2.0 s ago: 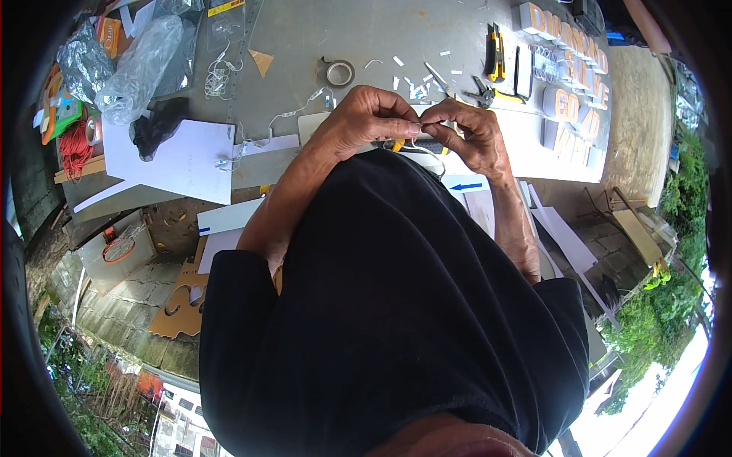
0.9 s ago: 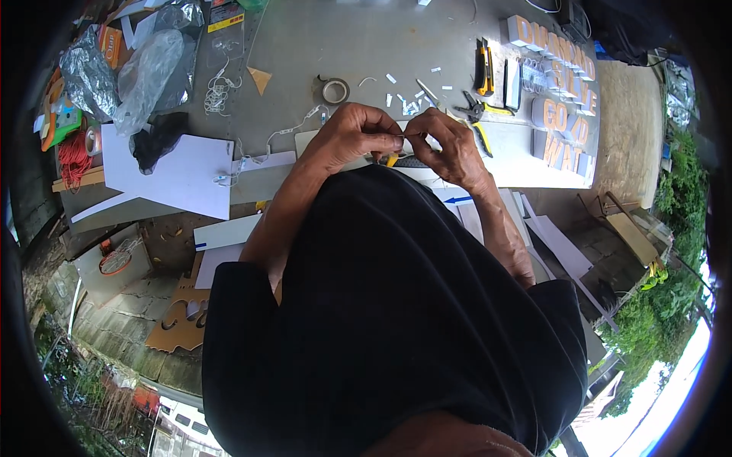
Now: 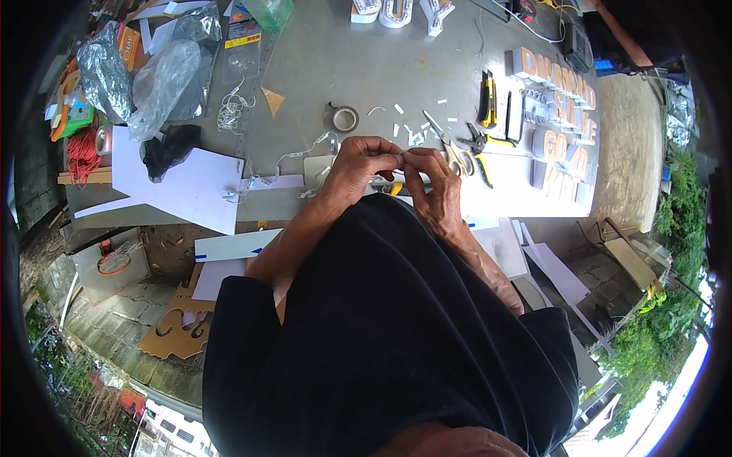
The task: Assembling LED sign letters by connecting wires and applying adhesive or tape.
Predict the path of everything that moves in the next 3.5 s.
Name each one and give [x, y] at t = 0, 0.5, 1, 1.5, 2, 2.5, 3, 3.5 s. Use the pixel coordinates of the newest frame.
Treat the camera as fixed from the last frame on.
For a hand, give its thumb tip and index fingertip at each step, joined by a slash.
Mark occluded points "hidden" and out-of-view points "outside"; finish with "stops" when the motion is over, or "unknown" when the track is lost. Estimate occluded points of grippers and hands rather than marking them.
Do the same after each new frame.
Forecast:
black electrical tape roll: [345, 119] [345, 119] [345, 119] [345, 119] [345, 119] [345, 119] [347, 119] [380, 138]
white wired LED string: [327, 137] [327, 132] [336, 132] [333, 131] [328, 140] [327, 141] [383, 126] [383, 126]
left hand: [399, 157]/[403, 153] [395, 159]/[398, 157] [392, 162]/[393, 160] [390, 162]/[388, 157] [390, 161]/[391, 151] [377, 174]/[378, 158] [360, 129]/[335, 114] [379, 161]/[378, 124]
right hand: [409, 168]/[408, 154] [406, 165]/[408, 159] [405, 167]/[406, 160] [402, 166]/[407, 161] [407, 160]/[408, 156] [403, 162]/[404, 158] [409, 160]/[408, 147] [407, 124]/[406, 116]

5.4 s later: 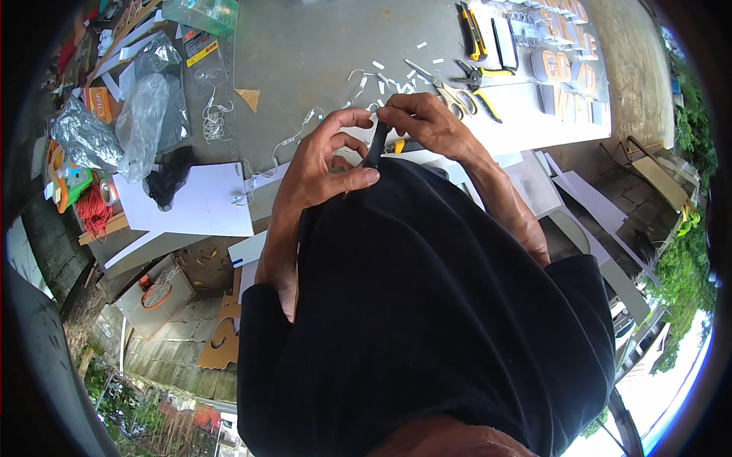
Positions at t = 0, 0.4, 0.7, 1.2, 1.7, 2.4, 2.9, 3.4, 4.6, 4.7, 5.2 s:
black electrical tape roll: [364, 174] [365, 179] [357, 175] [344, 158] [344, 161] [355, 169] [358, 171] [326, 134] [307, 96] stops
cream-handled scissors: [443, 90] [443, 90] [430, 78] [447, 95] [452, 144] [440, 160] [437, 159] [454, 115] [455, 91] stops
white wired LED string: [357, 87] [357, 87] [357, 87] [357, 87] [357, 87] [357, 87] [357, 87] [357, 87] [357, 87] [357, 87] [375, 136]
small piece of black tape: hidden hidden hidden hidden hidden [383, 121] [387, 124] [322, 72] [366, 103] [367, 103] [438, 155]
left hand: [375, 172]/[371, 123] [377, 179]/[385, 136] [372, 177]/[379, 134] [360, 164]/[354, 89] [361, 171]/[359, 77] [374, 184]/[385, 83] [377, 187]/[387, 85] [347, 137]/[330, 63] [354, 115]/[357, 87] [357, 117]/[359, 88] [373, 92]/[381, 78]
right hand: [381, 112]/[386, 126] [383, 111]/[389, 127] [433, 96]/[439, 97] [463, 114]/[466, 107] [477, 184]/[460, 156] [464, 196]/[455, 173] [459, 189]/[451, 171] [464, 144]/[472, 123] [385, 109]/[380, 97] [387, 109]/[382, 99] [444, 158]/[440, 159]

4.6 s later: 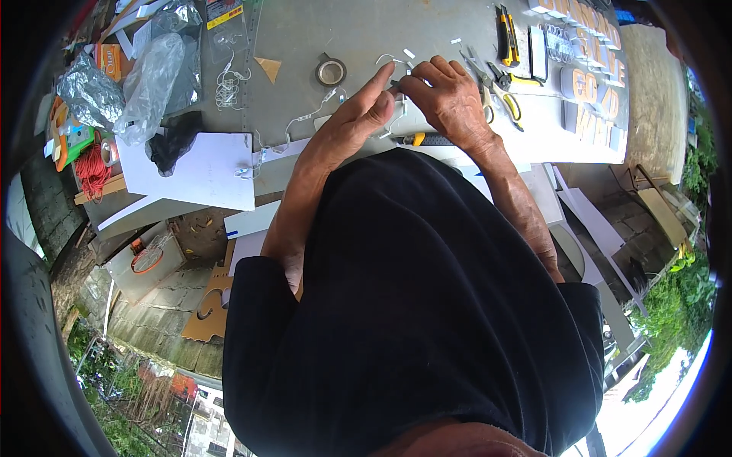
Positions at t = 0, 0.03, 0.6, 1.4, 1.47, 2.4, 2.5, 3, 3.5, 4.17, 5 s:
white wired LED string: [336, 95] [336, 95] [390, 125] [387, 122] [388, 124] [391, 110] [390, 108] [353, 101] [349, 99] [332, 94] [327, 94]
small piece of black tape: [396, 87] [396, 88] [457, 150] [453, 136] [449, 129] [412, 125] [410, 126] [406, 130] [407, 129] [413, 118] [394, 129]
left hand: [386, 98]/[387, 69] [389, 100]/[390, 71] [400, 77]/[411, 64] [415, 91]/[410, 88] [417, 97]/[411, 96] [397, 126]/[390, 96] [396, 126]/[388, 89] [400, 130]/[395, 87] [400, 131]/[398, 90] [404, 121]/[402, 109] [389, 130]/[383, 122]
right hand: [413, 96]/[410, 84] [415, 97]/[412, 86] [463, 154]/[459, 155] [462, 142]/[454, 139] [460, 134]/[450, 134] [421, 127]/[417, 129] [420, 128]/[415, 129] [417, 131]/[410, 129] [419, 131]/[410, 126] [423, 118]/[413, 111] [417, 115]/[406, 87]

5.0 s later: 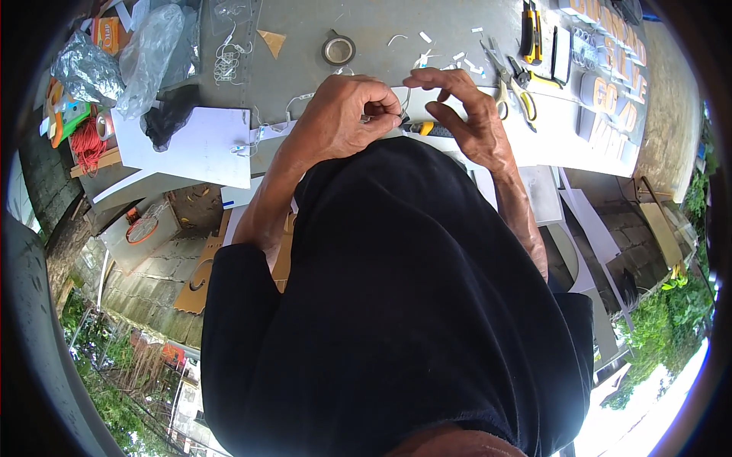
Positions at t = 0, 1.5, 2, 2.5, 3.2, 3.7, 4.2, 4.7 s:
white wired LED string: [334, 75] [303, 103] [302, 103] [326, 87] [333, 81] [336, 79] stops
small piece of black tape: [404, 120] [411, 110] [412, 118] [411, 127] [424, 132] [426, 135] [428, 138] [429, 132]
left hand: [398, 120]/[392, 111] [399, 109]/[402, 102] [397, 111]/[404, 107] [402, 118]/[400, 112] [414, 135]/[410, 127] [415, 133]/[417, 129] [416, 134]/[416, 132] [422, 139]/[418, 132]
right hand: [429, 107]/[421, 76] [422, 108]/[416, 101] [417, 103]/[413, 112] [413, 123]/[415, 122] [430, 127]/[433, 124] [436, 141]/[429, 124] [431, 145]/[428, 127] [434, 136]/[438, 138]

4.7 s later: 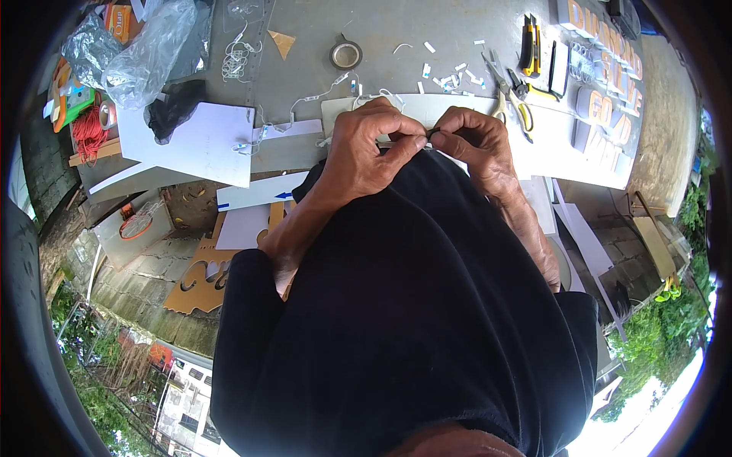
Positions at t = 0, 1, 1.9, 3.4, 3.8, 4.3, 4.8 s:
small piece of black tape: [430, 135] [433, 118] [434, 127] [434, 133] [433, 133] [444, 140] [440, 129]
left hand: [424, 141]/[420, 134] [424, 126]/[423, 124] [423, 129]/[430, 116] [419, 125]/[426, 127] [422, 135]/[428, 129] [435, 147]/[437, 137] [427, 132]/[427, 129]
right hand: [435, 139]/[439, 141] [439, 138]/[440, 127] [445, 137]/[446, 127] [441, 138]/[439, 122] [438, 141]/[440, 127] [446, 145]/[454, 147] [439, 141]/[453, 132]

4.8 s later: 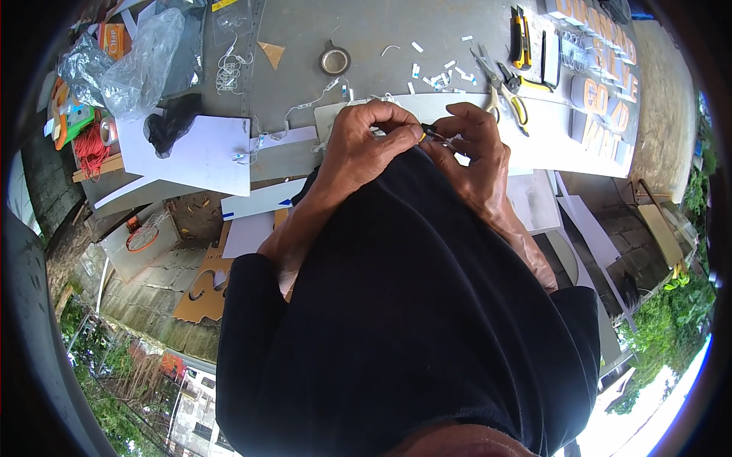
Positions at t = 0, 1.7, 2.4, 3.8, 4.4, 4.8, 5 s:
white wired LED string: [335, 82] [335, 84] [335, 83] [334, 83] [336, 85] [366, 101] [366, 101]
left hand: [416, 133]/[417, 129] [414, 129]/[413, 127] [411, 129]/[417, 129] [420, 138]/[417, 133] [402, 121]/[413, 97] [366, 81]/[352, 57] [355, 71]/[326, 47]
right hand: [429, 142]/[443, 131] [438, 136]/[435, 123] [433, 137]/[431, 123] [429, 151]/[434, 137] [430, 111]/[430, 112] [429, 104]/[430, 98] [429, 95]/[431, 83]

